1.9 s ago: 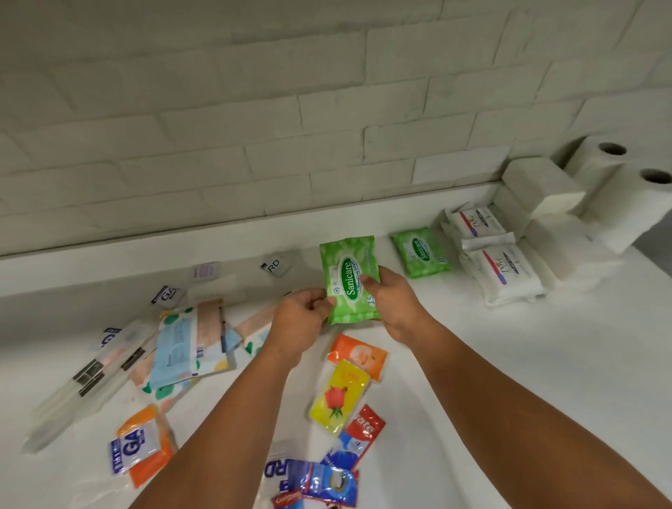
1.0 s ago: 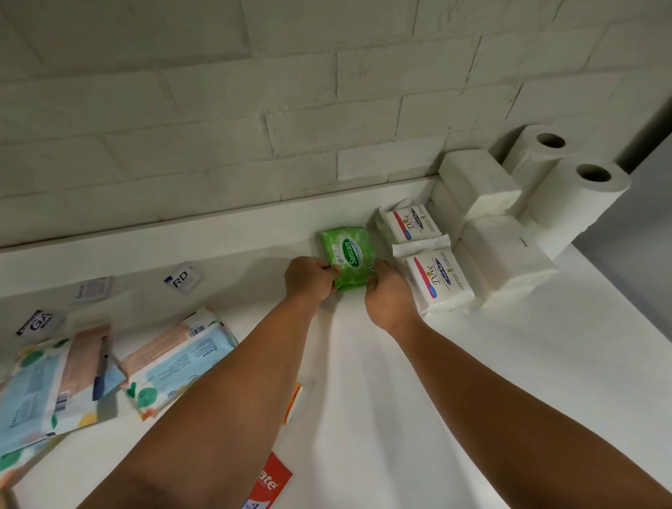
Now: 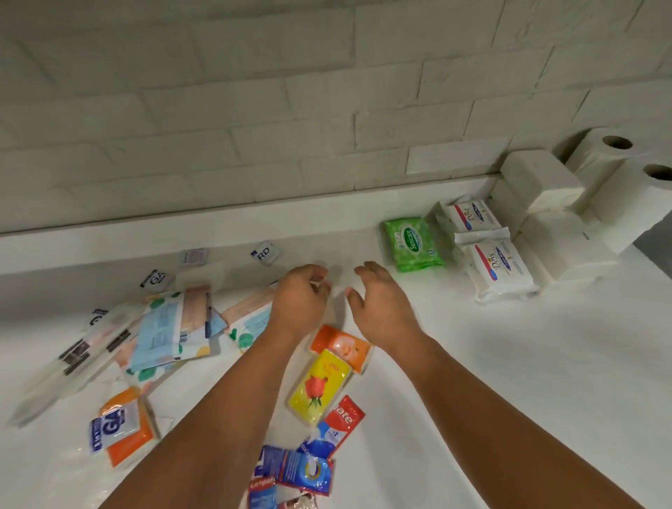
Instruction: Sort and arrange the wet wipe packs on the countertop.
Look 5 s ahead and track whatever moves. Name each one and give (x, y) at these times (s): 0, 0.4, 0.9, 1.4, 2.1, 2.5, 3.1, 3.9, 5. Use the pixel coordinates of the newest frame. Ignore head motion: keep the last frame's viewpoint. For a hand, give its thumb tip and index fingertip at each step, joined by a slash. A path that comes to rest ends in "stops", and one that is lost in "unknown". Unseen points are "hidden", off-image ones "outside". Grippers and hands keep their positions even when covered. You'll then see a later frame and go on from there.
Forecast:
pastel patterned wipes pack: (250, 318) (283, 308) (278, 315) (275, 303) (333, 281) (349, 266) (354, 255) stops
pastel patterned wipes pack: (172, 329) (172, 329) (172, 329) (172, 329) (172, 329) (172, 329) (172, 329) (172, 329) (159, 321)
left hand: (325, 283)/(326, 274) (255, 329)/(250, 311) (250, 357)/(239, 316) (242, 296)/(235, 309) (316, 290)/(317, 290) (337, 273)/(333, 282) (345, 262)/(341, 242) (293, 299)/(291, 278) (153, 339)/(156, 340)
right hand: (350, 288)/(357, 267) (277, 334)/(282, 308) (265, 340)/(265, 307) (269, 314)/(267, 300) (344, 284)/(346, 278) (370, 296)/(371, 277) (368, 297)/(361, 281) (333, 290)/(338, 271) (170, 330)/(172, 331)

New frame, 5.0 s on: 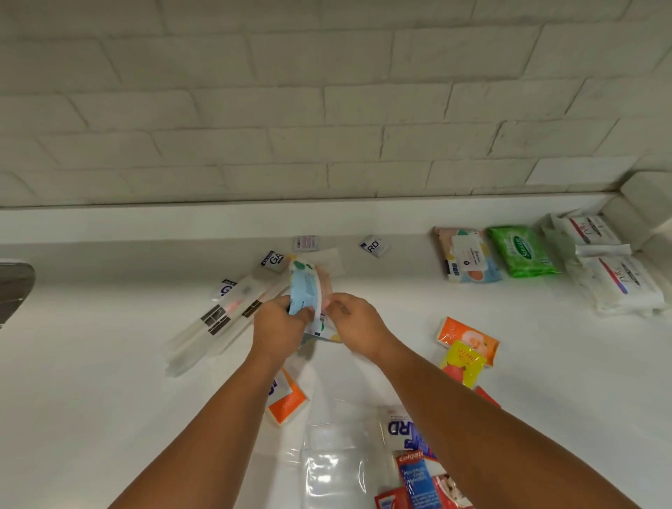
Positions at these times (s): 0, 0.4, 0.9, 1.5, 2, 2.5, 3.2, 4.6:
pastel patterned wipes pack: (309, 295) (363, 294) (440, 305) (485, 251) (477, 248) (484, 238) (483, 254) (483, 254)
pastel patterned wipes pack: (298, 327) (298, 327) (298, 327) (298, 327) (298, 327) (298, 327) (335, 309) (357, 276)
left hand: (308, 309)/(311, 311) (367, 343)/(372, 323) (414, 307)/(404, 304) (458, 258)/(466, 257) (454, 258)/(455, 260) (454, 253)/(444, 244) (328, 316)/(321, 297) (338, 278)/(351, 292)
right hand: (329, 303)/(322, 305) (364, 302)/(353, 297) (450, 300)/(441, 295) (497, 264)/(488, 255) (476, 271)/(478, 255) (481, 255)/(479, 244) (354, 324)/(349, 302) (372, 298)/(382, 285)

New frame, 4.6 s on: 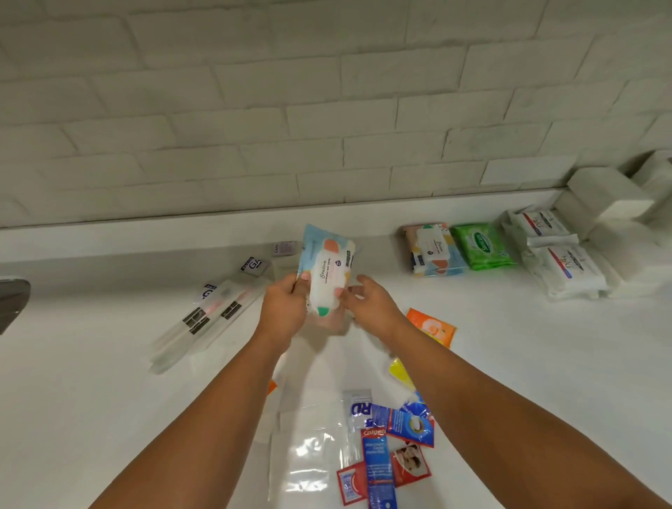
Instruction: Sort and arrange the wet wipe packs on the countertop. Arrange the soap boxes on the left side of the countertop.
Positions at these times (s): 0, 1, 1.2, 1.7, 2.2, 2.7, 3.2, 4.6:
pastel patterned wipes pack: (326, 272) (434, 239) (434, 241) (433, 239) (432, 238) (435, 243) stops
small orange pack: (271, 387) (271, 387) (271, 387) (271, 387) (271, 387) (271, 387) (271, 387) (252, 405)
clear packet with RD label: (353, 248) (353, 248) (353, 248) (353, 248) (353, 248) (353, 248) (333, 250) (296, 340)
clear packet with pink GARD label: (284, 250) (284, 250) (284, 250) (284, 250) (284, 250) (284, 250) (277, 246) (268, 324)
clear packet with blue GA label: (253, 267) (253, 267) (253, 267) (253, 267) (253, 267) (253, 267) (252, 263) (245, 340)
clear packet with blue GA label: (244, 377) (244, 377) (244, 377) (244, 377) (244, 377) (244, 377) (244, 377) (237, 412)
left hand: (304, 272)/(317, 285) (430, 249)/(427, 245) (431, 249)/(426, 246) (430, 247)/(427, 235) (432, 242)/(422, 237) (345, 243)/(335, 235) (299, 263)/(282, 246) (251, 380)/(259, 360)
right hand: (337, 290)/(350, 280) (460, 245)/(457, 256) (458, 255)/(455, 255) (455, 250)/(450, 238) (452, 251)/(446, 241) (390, 242)/(388, 228) (329, 263)/(331, 250) (249, 401)/(267, 374)

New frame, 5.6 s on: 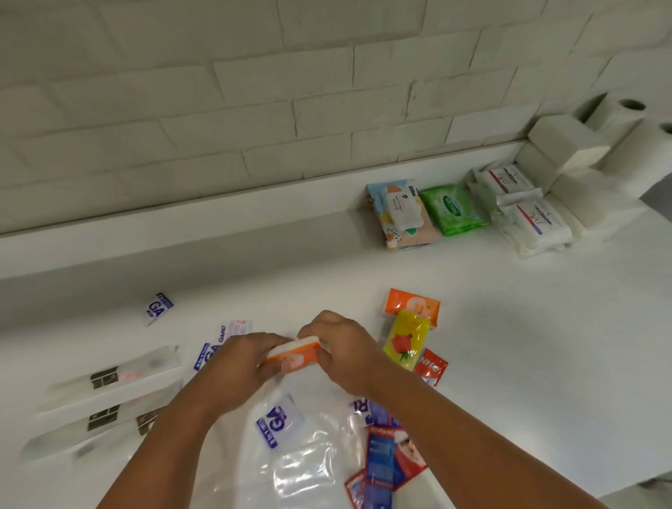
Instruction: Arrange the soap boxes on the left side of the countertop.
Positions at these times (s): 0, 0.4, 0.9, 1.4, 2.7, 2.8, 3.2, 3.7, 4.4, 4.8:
small orange pack: (293, 356) (353, 271) (352, 215) (355, 217) (357, 225) stops
small orange pack: (413, 306) (413, 306) (413, 306) (413, 306) (409, 292) (399, 278) (360, 221) (359, 212) stops
left hand: (299, 359)/(302, 347) (343, 275)/(343, 275) (356, 227)/(352, 228) (350, 224)/(346, 231) (393, 282)/(405, 261) (385, 264)/(383, 240) (361, 236)/(364, 242) (352, 221)/(347, 231) (349, 225)/(352, 235) (373, 250)/(370, 244)
right hand: (319, 346)/(300, 333) (377, 255)/(365, 232) (366, 237)/(359, 236) (365, 232)/(360, 230) (420, 295)/(415, 293) (413, 283)/(406, 281) (375, 239)/(365, 237) (361, 224)/(354, 221) (358, 221)/(359, 218) (397, 263)/(388, 251)

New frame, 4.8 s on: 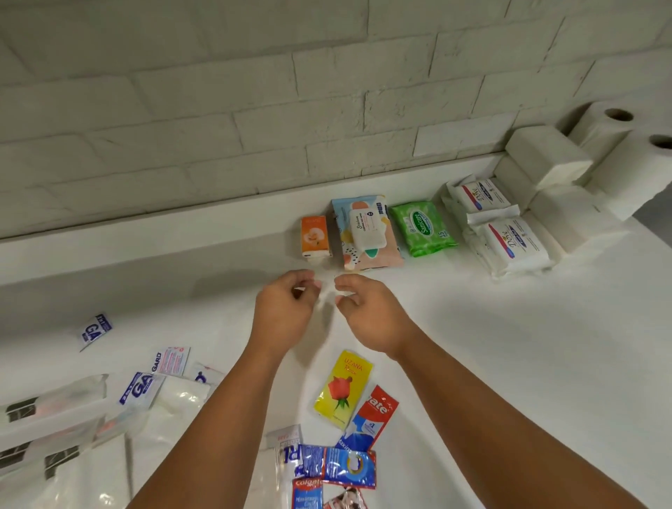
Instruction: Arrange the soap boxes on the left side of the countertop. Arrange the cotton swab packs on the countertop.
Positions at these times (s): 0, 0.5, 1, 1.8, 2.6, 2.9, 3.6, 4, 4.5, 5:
small yellow pack with rose print: (343, 387) (349, 381) (346, 365) (302, 226) (312, 226) stops
left hand: (314, 282)/(314, 275) (358, 400)/(339, 375) (348, 361)/(343, 361) (305, 237)/(303, 257) (309, 237)/(299, 255) (314, 247)/(312, 264) (286, 263)/(297, 275) (275, 327)/(283, 316) (177, 479)/(190, 451) outside/(203, 499)
right hand: (339, 298)/(333, 282) (363, 381)/(367, 350) (357, 356)/(359, 347) (337, 221)/(340, 221) (339, 209)/(343, 215) (336, 210)/(327, 219) (297, 238)/(309, 233) (280, 321)/(289, 307) (192, 475)/(204, 430) outside/(204, 493)

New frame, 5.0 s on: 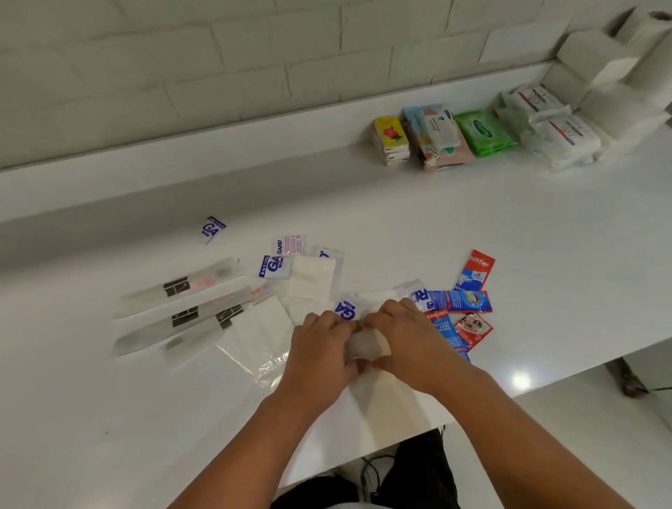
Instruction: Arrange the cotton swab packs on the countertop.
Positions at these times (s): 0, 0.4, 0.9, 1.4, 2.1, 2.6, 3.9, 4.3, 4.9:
flat white pack in clear plastic: (371, 352) (373, 302) (378, 206) (379, 178) (357, 157) (365, 152) (365, 159) stops
flat white pack in clear plastic: hidden hidden (365, 357) (365, 357) (365, 357) (365, 357) (374, 329) (370, 323) (375, 241)
left hand: (369, 358)/(360, 326) (354, 296)/(354, 290) (371, 234)/(366, 249) (349, 181)/(356, 176) (346, 179)/(345, 186) (357, 171)/(351, 180) (394, 337)/(385, 297) (391, 314)/(389, 288) (385, 228)/(387, 226)
right hand: (368, 361)/(360, 322) (381, 310)/(382, 314) (391, 222)/(382, 226) (392, 186)/(383, 176) (387, 179)/(379, 169) (377, 192)/(372, 174) (398, 327)/(387, 293) (401, 300)/(389, 285) (413, 214)/(418, 199)

